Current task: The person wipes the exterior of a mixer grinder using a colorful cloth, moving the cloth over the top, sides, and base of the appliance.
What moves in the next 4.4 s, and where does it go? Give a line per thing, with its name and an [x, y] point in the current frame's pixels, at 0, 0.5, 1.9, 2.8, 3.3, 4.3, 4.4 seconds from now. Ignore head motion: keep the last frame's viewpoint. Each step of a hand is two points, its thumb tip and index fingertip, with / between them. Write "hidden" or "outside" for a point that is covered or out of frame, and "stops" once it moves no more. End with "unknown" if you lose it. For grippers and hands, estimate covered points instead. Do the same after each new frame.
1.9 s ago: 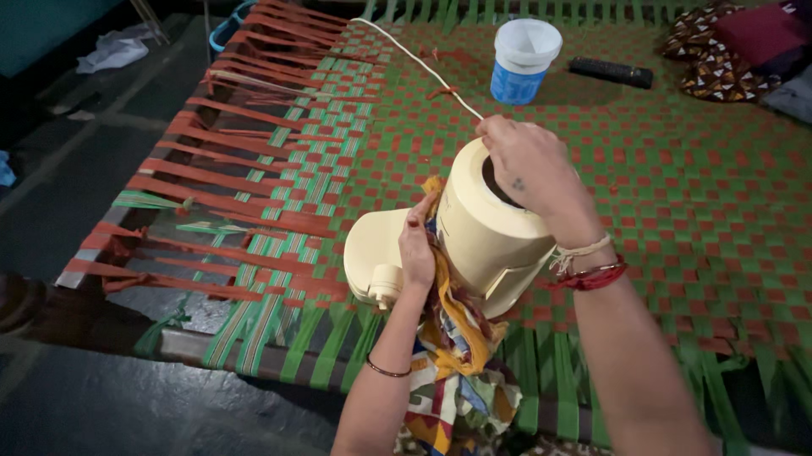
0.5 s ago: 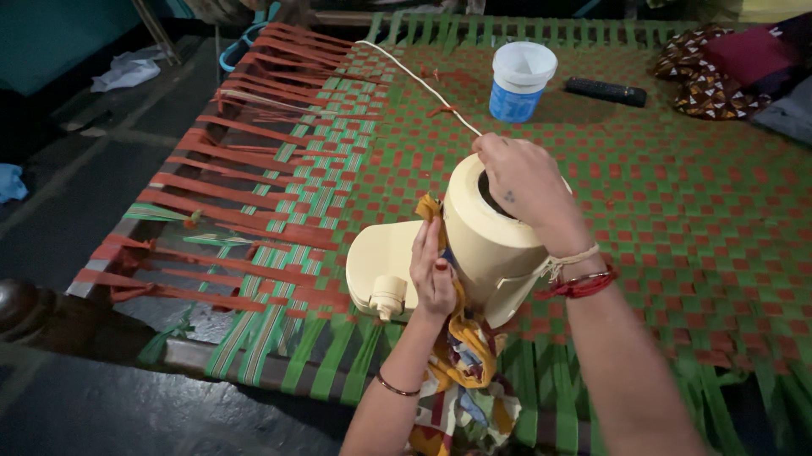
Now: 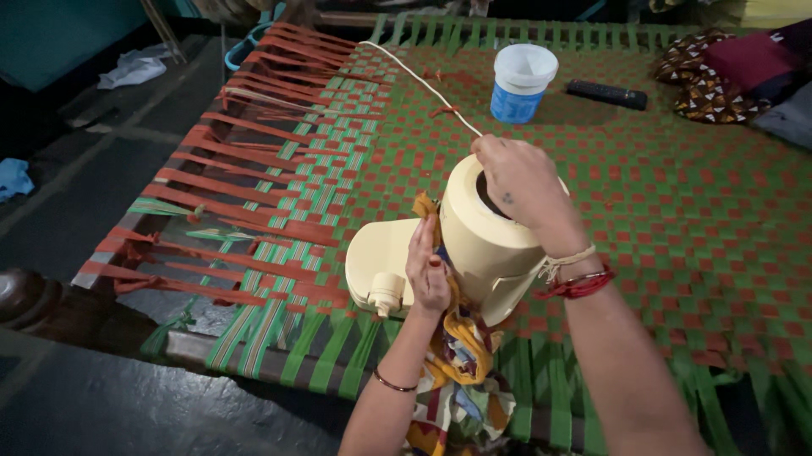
colorful patterned cloth: [461, 355] [462, 355] [465, 370] [444, 379] [438, 365] [461, 387] [461, 387]
left hand: [434, 258]/[429, 221] [433, 257]/[432, 221] [470, 269]/[459, 233] [403, 260]/[395, 238] [403, 221]/[401, 218] [439, 260]/[426, 236] [438, 263]/[427, 240]

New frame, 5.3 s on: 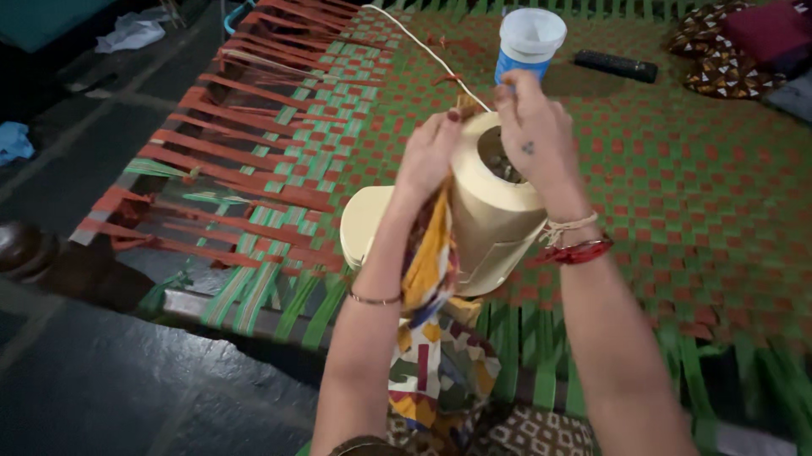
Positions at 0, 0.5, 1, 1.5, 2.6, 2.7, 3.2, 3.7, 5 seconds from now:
colorful patterned cloth: [434, 304] [431, 327] [424, 325] [421, 327] [436, 338] [437, 338] [432, 330] [432, 325] [445, 292]
cream mixer grinder base: [475, 218] [463, 217] [462, 217] [464, 218] [464, 220] [464, 219] [467, 224] [463, 218] [473, 240]
left hand: [451, 117]/[456, 121] [431, 173]/[432, 174] [392, 175]/[387, 169] [374, 203]/[365, 190] [417, 219]/[422, 212] [419, 207]/[426, 199] [455, 115]/[462, 95] [439, 137]/[427, 123] [423, 159]/[399, 123]
right hand: [502, 92]/[507, 82] [484, 97]/[489, 95] [485, 102]/[489, 102] [483, 100]/[487, 99] [486, 103]/[488, 103] [485, 105]/[487, 103] [489, 115]/[485, 109] [485, 113]/[484, 110] [445, 145]/[451, 112]

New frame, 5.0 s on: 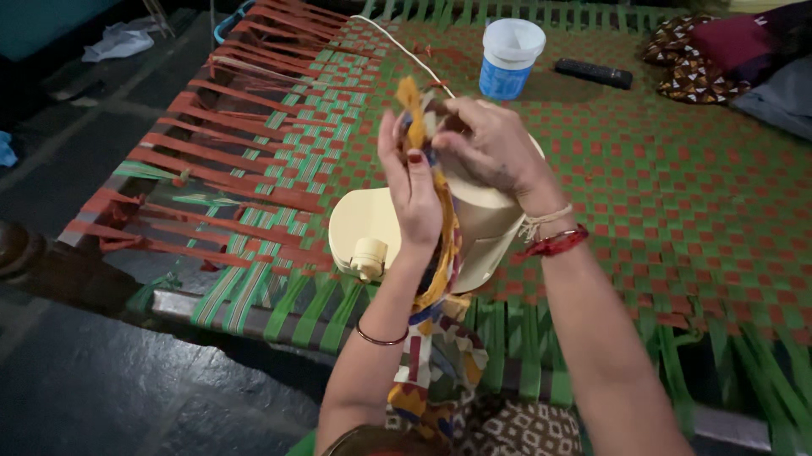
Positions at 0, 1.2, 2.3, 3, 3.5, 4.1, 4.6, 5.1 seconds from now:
colorful patterned cloth: [438, 279] [441, 277] [417, 283] [422, 310] [430, 277] [432, 303] [433, 306] [441, 306]
cream mixer grinder base: [464, 225] [448, 208] [439, 207] [452, 201] stops
left hand: [416, 150]/[393, 117] [412, 199]/[415, 173] [444, 208]/[418, 175] [366, 192]/[361, 167] [409, 195]/[411, 185] [386, 192]/[387, 188] [425, 207]/[417, 180] [457, 235]/[445, 203]
right hand: [437, 137]/[442, 107] [429, 155]/[416, 141] [503, 181]/[505, 171] [393, 161]/[393, 156] [393, 123]/[393, 113] [417, 114]/[422, 106] [420, 108]/[437, 112] [419, 111]/[442, 118]

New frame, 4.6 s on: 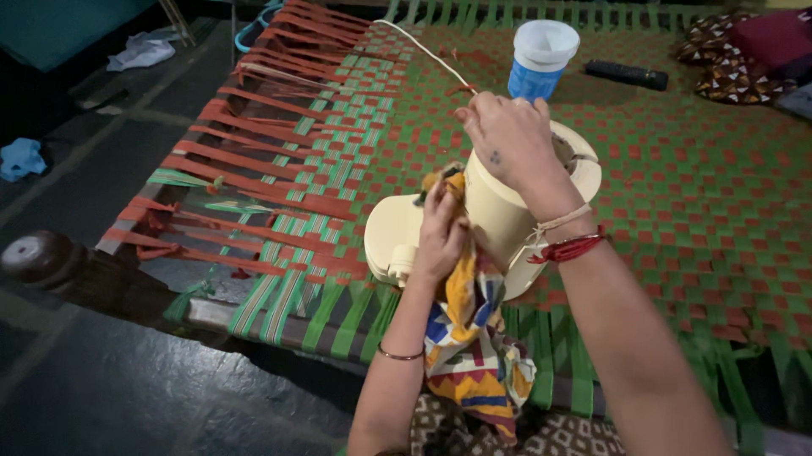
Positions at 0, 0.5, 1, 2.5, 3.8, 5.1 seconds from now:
colorful patterned cloth: [471, 317] [483, 318] [470, 316] [459, 326] [477, 334] [465, 303]
left hand: [461, 214]/[452, 187] [499, 244]/[485, 211] [444, 202]/[445, 188] [434, 222]/[436, 208] [451, 242]/[445, 222] [442, 175]/[454, 162]
right hand: [463, 114]/[479, 117] [462, 117]/[484, 123] [465, 115]/[487, 125] [468, 116]/[487, 123] [471, 115]/[485, 120] [479, 97]/[487, 99]

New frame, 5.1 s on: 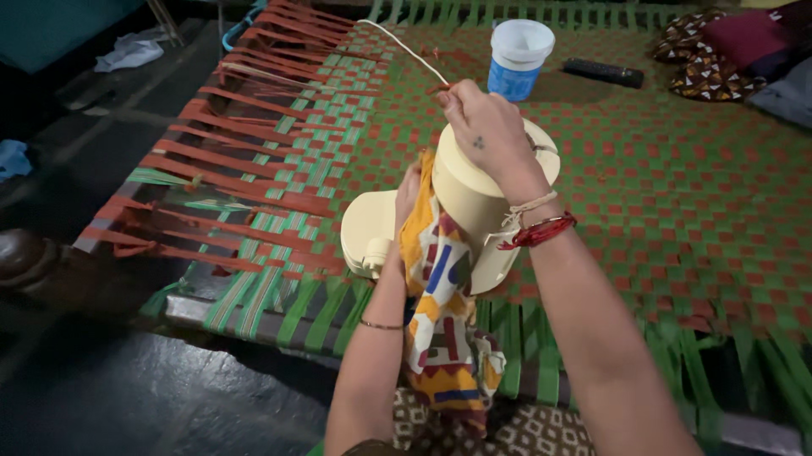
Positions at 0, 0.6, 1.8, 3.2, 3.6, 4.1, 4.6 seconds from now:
colorful patterned cloth: [440, 298] [459, 316] [439, 293] [455, 307] [451, 304] [456, 311] [455, 312]
left hand: [417, 172]/[429, 160] [451, 234]/[425, 210] [418, 173]/[442, 171] [463, 236]/[434, 196] [451, 221]/[422, 193] [466, 237]/[451, 225] [467, 244]/[451, 228]
right hand: [443, 95]/[452, 97] [446, 93]/[453, 98] [442, 105]/[456, 110] [443, 110]/[458, 110] stops

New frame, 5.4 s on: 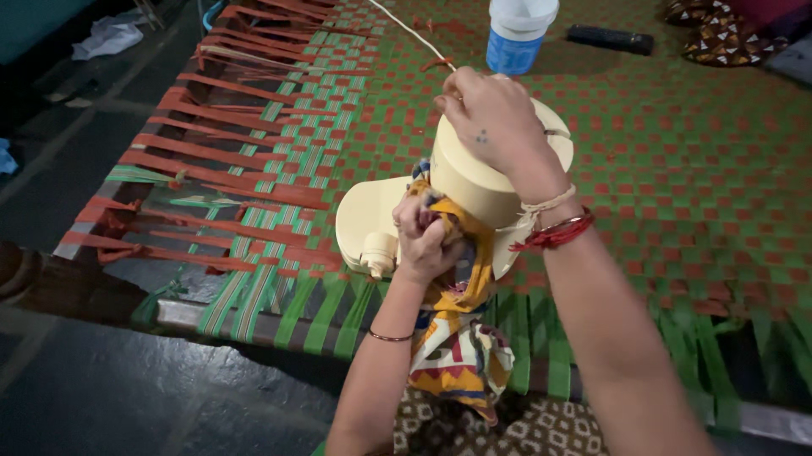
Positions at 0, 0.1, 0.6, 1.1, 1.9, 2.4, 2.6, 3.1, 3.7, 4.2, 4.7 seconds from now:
colorful patterned cloth: [459, 308] [459, 308] [459, 310] [460, 309] [460, 309] [460, 311] [460, 309] [458, 305] [453, 301] [453, 297] [451, 293]
left hand: [461, 234]/[446, 221] [466, 237]/[447, 223] [464, 236]/[448, 223] [470, 239]/[453, 229] [462, 236]/[451, 223] [466, 237]/[451, 224] [468, 240]/[451, 226] [453, 231]/[427, 198] [440, 212]/[420, 182] [457, 220]/[431, 182] [431, 204]/[422, 178]

